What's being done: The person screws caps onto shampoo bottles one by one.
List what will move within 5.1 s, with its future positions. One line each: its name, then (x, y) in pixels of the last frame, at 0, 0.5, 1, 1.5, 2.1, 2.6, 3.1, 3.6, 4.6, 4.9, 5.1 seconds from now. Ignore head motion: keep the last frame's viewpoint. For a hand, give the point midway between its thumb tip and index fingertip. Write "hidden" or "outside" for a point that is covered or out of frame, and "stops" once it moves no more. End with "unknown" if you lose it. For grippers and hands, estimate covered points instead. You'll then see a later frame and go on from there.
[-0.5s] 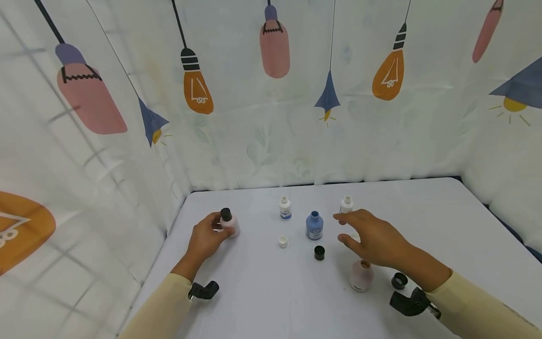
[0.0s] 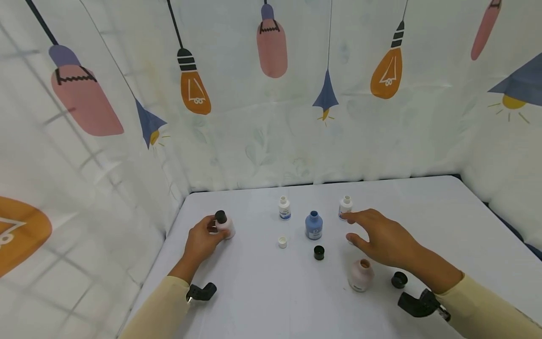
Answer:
left hand: (213, 226) (211, 226) (207, 222) (263, 245) (306, 266) (322, 276) (335, 282) (340, 282) (352, 281) (356, 278) (358, 277)
right hand: (340, 231) (347, 233) (356, 233) (367, 240) (372, 252) (376, 261) (382, 271) (386, 284) (393, 289) (392, 287) (390, 284)

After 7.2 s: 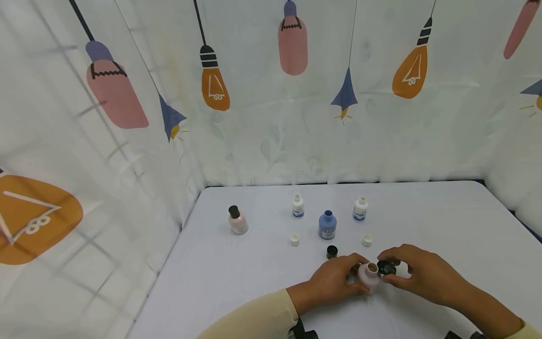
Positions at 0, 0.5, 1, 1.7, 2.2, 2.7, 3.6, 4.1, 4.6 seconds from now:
black bottle cap: (386, 268) (386, 266) (379, 265) (373, 267) stops
right hand: (377, 274) (378, 272) (370, 271) (365, 273) (365, 275) (364, 269) (361, 267) (365, 274) (364, 274)

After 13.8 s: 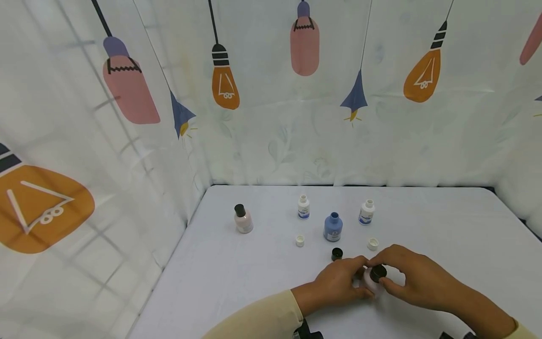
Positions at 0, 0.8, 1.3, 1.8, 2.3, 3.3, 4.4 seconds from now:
pink shampoo bottle: (373, 280) (373, 278) (371, 277) (361, 267) (335, 256) (297, 244) (269, 238)
black bottle cap: (378, 273) (378, 271) (376, 270) (363, 258) (335, 246) (295, 233) (265, 228)
left hand: (369, 285) (369, 285) (367, 283) (356, 271) (330, 258) (291, 246) (262, 240)
right hand: (369, 278) (368, 278) (367, 276) (367, 273) (367, 272) (368, 267) (368, 266)

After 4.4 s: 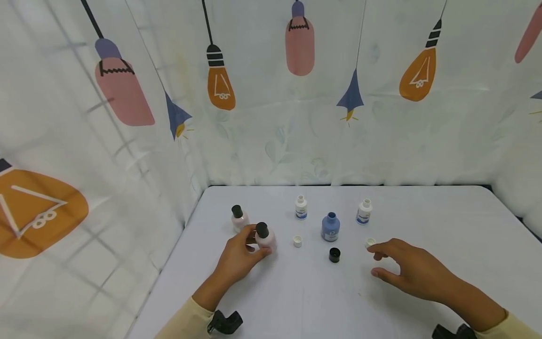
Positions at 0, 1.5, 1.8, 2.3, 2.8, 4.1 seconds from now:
pink shampoo bottle: (266, 239) (238, 234) (236, 235) stops
black bottle cap: (262, 229) (235, 226) (232, 226) stops
left hand: (259, 241) (229, 236) (227, 237) (224, 237) (222, 238) (284, 235)
right hand: (365, 266) (361, 262) (361, 263) (360, 263) (358, 262) (342, 258)

